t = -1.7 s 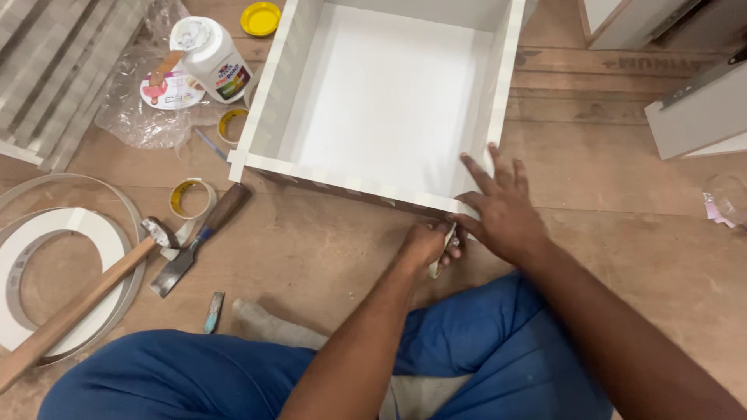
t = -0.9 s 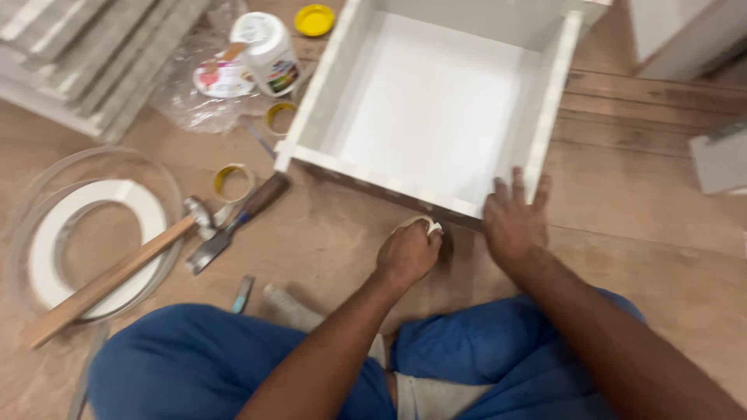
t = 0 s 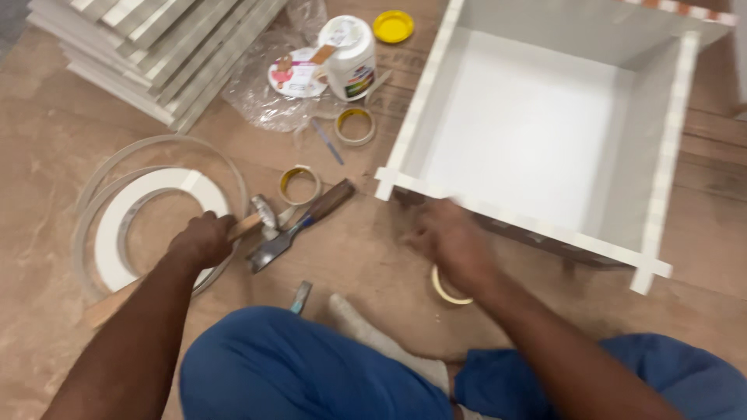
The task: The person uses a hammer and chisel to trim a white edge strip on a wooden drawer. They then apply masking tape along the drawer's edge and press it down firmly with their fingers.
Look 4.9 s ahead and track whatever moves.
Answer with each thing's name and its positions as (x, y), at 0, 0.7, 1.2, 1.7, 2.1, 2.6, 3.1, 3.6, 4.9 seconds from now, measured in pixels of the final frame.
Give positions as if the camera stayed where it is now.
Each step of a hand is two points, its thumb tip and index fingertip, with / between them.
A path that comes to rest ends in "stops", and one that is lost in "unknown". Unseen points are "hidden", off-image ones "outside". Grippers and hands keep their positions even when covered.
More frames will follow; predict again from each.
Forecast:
hammer with wooden handle: (193, 257) (220, 216) (255, 150) (319, 142) (311, 139) (306, 138) (310, 140) (315, 141) (339, 201)
chisel with dark handle and blue band: (302, 224) (308, 251) (443, 137) (473, 117) (424, 122) (394, 118) (393, 124) (390, 131) (403, 134)
left hand: (229, 239)/(235, 224) (241, 225)/(235, 217) (293, 141)/(289, 113) (344, 153)/(334, 136) (334, 147)/(321, 138) (333, 143)/(319, 135) (336, 144)/(323, 134) (338, 146)/(325, 140) (342, 208)/(334, 191)
right hand: (409, 245)/(419, 234) (348, 254)/(341, 233) (516, 7)/(526, 24) (559, 1)/(559, 22) (441, 0)/(442, 15) (380, 28)/(387, 37) (368, 43)/(387, 54) (365, 53)/(387, 79) (370, 98)/(389, 103)

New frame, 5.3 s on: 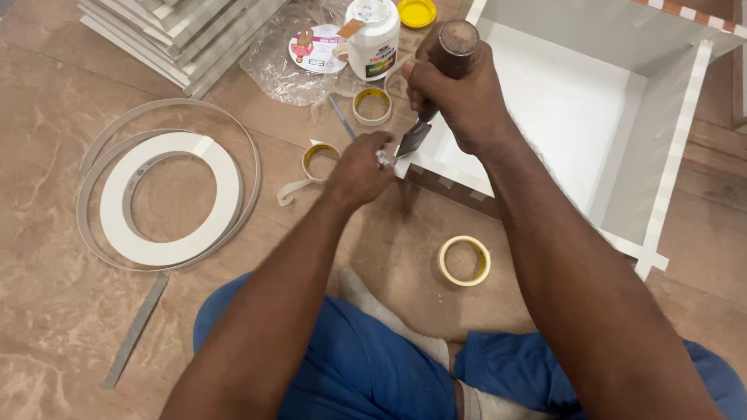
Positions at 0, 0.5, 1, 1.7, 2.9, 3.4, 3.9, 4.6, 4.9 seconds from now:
chisel with dark handle and blue band: (434, 99) (434, 87) (426, 96) (425, 97) (427, 99) (429, 96) (423, 95) stops
left hand: (394, 167)/(388, 142) (407, 153)/(403, 144) (405, 159)/(402, 149) (404, 161)/(401, 152) (404, 163)/(398, 148) (358, 144)/(356, 143) (343, 200)/(336, 189) (399, 167)/(394, 154) (400, 165)/(399, 156)
right hand: (407, 67)/(422, 70) (398, 76)/(414, 83) (391, 71)/(401, 76) (385, 69)/(403, 78) (389, 69)/(407, 77) (393, 66)/(413, 74) (385, 66)/(403, 75) stops

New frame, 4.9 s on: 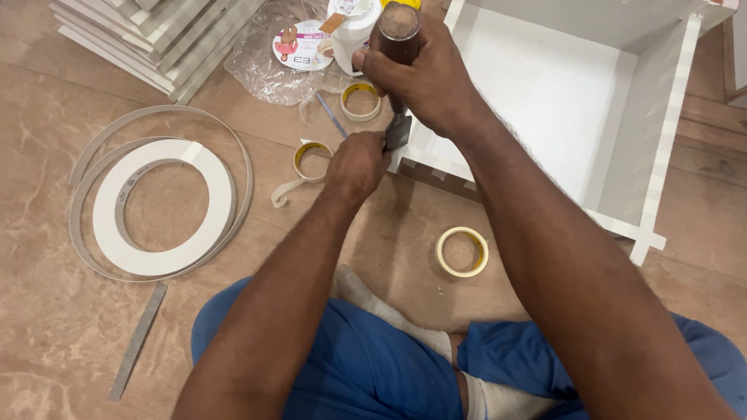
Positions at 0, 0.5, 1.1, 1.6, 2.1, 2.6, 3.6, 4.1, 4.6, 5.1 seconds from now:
hammer with wooden handle: hidden hidden hidden hidden (365, 153) (339, 192) (261, 54) (212, 73) outside (200, 71)
left hand: (387, 155)/(386, 147) (388, 155)/(384, 145) (386, 153)/(381, 144) (386, 151)/(381, 146) (367, 150)/(357, 144) (322, 217)/(317, 209) (252, 124)/(225, 96) (257, 92)/(250, 27) (173, 28)/outside (228, 95)/(218, 96)
right hand: (357, 55)/(380, 67) (362, 45)/(387, 62) (359, 39)/(384, 60) (360, 43)/(383, 58) (355, 55)/(376, 67) (355, 53)/(376, 63) (362, 53)/(380, 58) (358, 52)/(378, 61) (359, 60)/(378, 70) (357, 63)/(378, 73)

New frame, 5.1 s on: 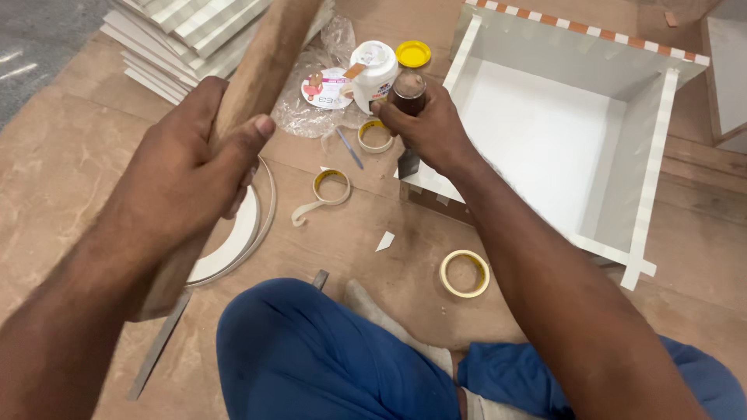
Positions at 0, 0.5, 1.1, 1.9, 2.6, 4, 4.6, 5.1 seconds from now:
hammer with wooden handle: (247, 105) (354, 183) (356, 181) (355, 190) (388, 148) (522, 240) (524, 249) (545, 239)
chisel with dark handle and blue band: (409, 128) (472, 85) (489, 117) (502, 129) (532, 141) outside outside outside
white edge strip offcut: hidden (399, 171) (396, 169) (382, 183) hidden (411, 228) stops
left hand: (267, 124)/(258, 126) (366, 163)/(379, 158) (388, 161)/(380, 165) (380, 173)/(371, 187) (408, 179)/(397, 172) (515, 257)/(529, 211) (520, 267)/(529, 222) (544, 265)/(558, 208)
right hand: (372, 104)/(390, 113) (531, 1)/(532, 27) (541, 42)/(551, 63) (554, 50)/(559, 61) (578, 66)/(582, 84) outside outside outside

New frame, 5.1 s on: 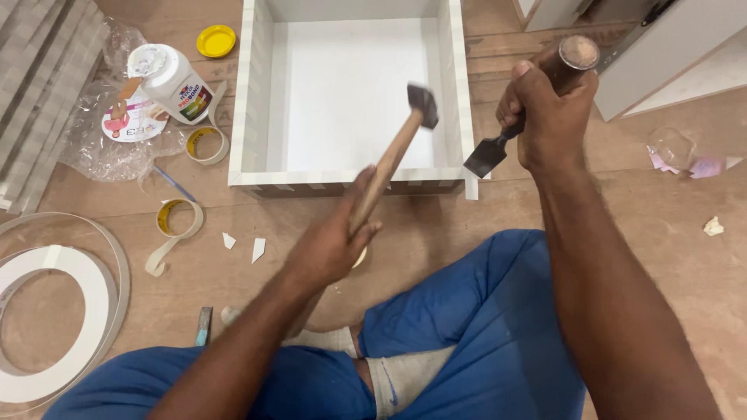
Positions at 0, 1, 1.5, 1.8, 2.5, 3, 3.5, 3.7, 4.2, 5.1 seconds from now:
hammer with wooden handle: (369, 198) (491, 81) (494, 71) (460, 23) (481, 91) (205, 210) (194, 269) (207, 273) (211, 267) (211, 267)
chisel with dark handle and blue band: (517, 126) (525, 126) (525, 126) (524, 128) (517, 130) (573, 124) (573, 199) (544, 205) stops
white edge strip offcut: hidden hidden hidden hidden hidden (492, 181) (492, 181) (492, 181) (521, 194) (505, 195)
left hand: (377, 224)/(368, 164) (411, 148)/(463, 63) (411, 143)/(474, 55) (444, 94)/outside (412, 157)/(467, 65) (209, 233)/(208, 184) (207, 283)/(216, 248) (218, 278)/(222, 248) (423, 198)/(419, 181) (470, 201)/(464, 175)
right hand: (520, 63)/(531, 80) (516, 76)/(525, 84) (519, 72)/(531, 83) (520, 75)/(530, 84) (508, 83)/(515, 87) (625, 47)/(626, 60) (533, 143)/(549, 137) (505, 157)/(514, 128) (534, 186)/(527, 182) (495, 160)/(486, 165)

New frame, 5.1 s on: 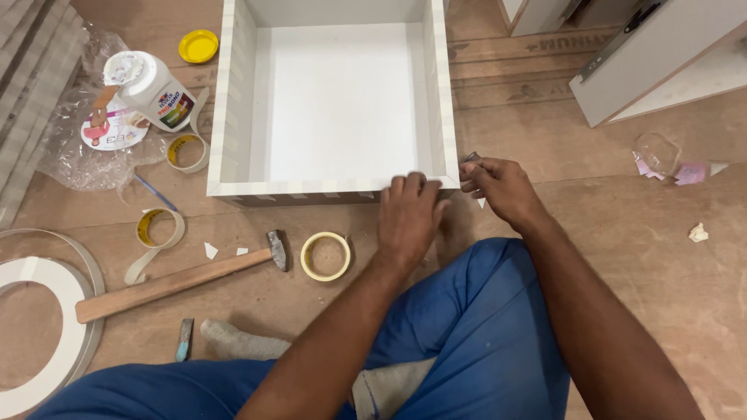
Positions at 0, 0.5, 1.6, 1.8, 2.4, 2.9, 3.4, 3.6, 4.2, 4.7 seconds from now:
cream masking tape roll: (326, 257) (326, 257) (326, 257) (326, 257) (326, 257) (326, 257) (326, 257) (327, 253) (242, 230) (154, 210)
left hand: (445, 208)/(438, 182) (443, 192)/(432, 178) (437, 191)/(431, 173) (431, 196)/(426, 175) (431, 195)/(427, 172) (388, 249)/(387, 238) (251, 250)/(255, 240) (338, 284)/(335, 254) (262, 241)/(263, 227) (181, 194)/(187, 213)
right hand: (469, 167)/(462, 170) (456, 171)/(457, 177) (451, 172)/(462, 173) (447, 172)/(461, 169) (445, 165)/(464, 175) (462, 177)/(463, 173) (455, 176)/(469, 181) (455, 175)/(476, 179) (264, 197)/(267, 203) (215, 167)/(234, 170)

